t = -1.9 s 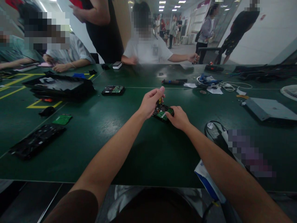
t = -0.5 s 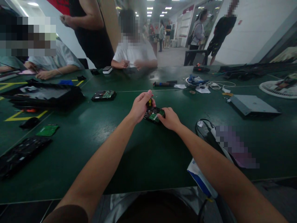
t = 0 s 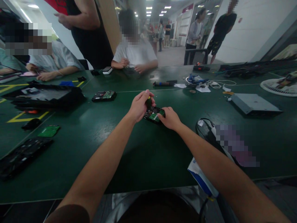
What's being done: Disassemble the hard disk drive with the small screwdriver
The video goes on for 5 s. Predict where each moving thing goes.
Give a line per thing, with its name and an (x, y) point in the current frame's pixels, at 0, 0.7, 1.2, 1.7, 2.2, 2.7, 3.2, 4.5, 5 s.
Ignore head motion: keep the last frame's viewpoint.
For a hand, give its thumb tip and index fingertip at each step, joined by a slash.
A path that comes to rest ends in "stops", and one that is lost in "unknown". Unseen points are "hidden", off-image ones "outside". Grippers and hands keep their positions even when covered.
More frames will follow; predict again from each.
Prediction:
left hand: (149, 87)/(152, 97) (149, 89)/(147, 97) (148, 87)/(149, 96) (151, 89)/(152, 97) (150, 89)/(150, 97) (153, 92)/(153, 98) (150, 88)/(151, 98) stops

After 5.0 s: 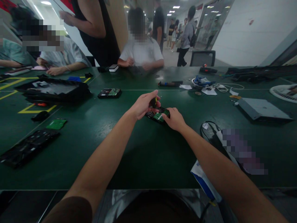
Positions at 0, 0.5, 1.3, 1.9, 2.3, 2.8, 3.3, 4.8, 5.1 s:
left hand: (158, 89)/(159, 98) (162, 92)/(161, 101) (155, 91)/(156, 95) (154, 89)/(155, 97) (154, 94)/(156, 100) (155, 89)/(155, 96) (154, 90)/(155, 95) (157, 94)/(158, 99) (157, 94)/(158, 99)

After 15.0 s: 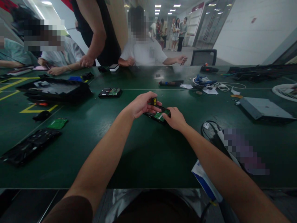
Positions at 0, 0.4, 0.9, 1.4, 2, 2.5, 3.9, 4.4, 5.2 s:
right hand: (164, 113)/(167, 109) (163, 113)/(166, 108) (163, 113)/(167, 109) (163, 113)/(167, 109) (165, 111)/(167, 108) (165, 112)/(167, 108) (167, 111)/(167, 108) (169, 110)/(168, 108) (170, 110)/(168, 111)

